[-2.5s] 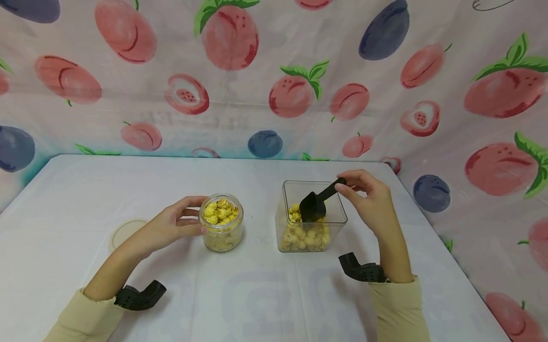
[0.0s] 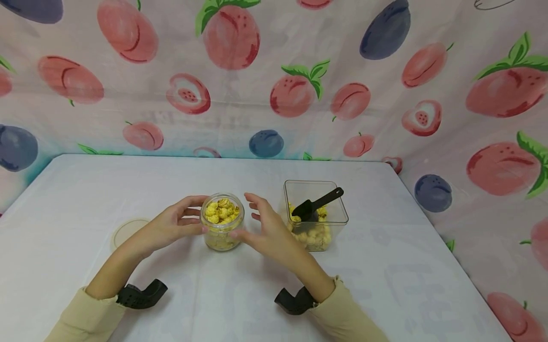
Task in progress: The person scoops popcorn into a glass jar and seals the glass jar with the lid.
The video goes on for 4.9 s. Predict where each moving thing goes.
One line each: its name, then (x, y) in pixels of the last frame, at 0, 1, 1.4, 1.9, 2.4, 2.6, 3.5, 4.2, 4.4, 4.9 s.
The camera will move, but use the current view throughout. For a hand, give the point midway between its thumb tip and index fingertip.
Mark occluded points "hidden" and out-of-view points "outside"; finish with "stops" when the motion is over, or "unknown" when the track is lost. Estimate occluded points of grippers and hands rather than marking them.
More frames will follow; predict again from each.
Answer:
round cream jar lid: (131, 233) (131, 233) (131, 233) (131, 233) (140, 237) (141, 236) (139, 238) (151, 226) (159, 219) (175, 205)
left hand: (212, 213) (212, 213) (209, 212) (187, 212) (161, 224) (152, 231) (144, 236) (158, 222) (163, 215) (180, 201)

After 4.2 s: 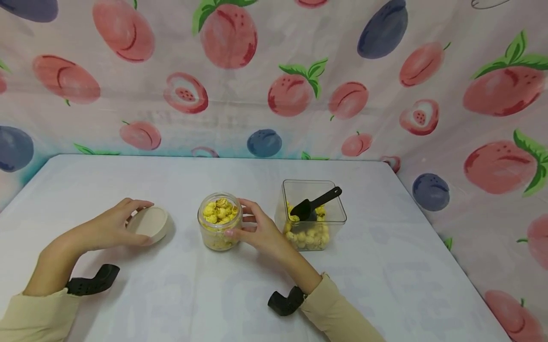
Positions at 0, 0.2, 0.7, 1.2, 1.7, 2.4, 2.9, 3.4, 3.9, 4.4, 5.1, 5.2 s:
round cream jar lid: (148, 226) (156, 218) (172, 204) (195, 201) (212, 204) (219, 206) stops
left hand: (156, 222) (160, 215) (178, 201) (198, 198) (212, 202) (218, 206) (218, 206) (219, 206) (220, 206) stops

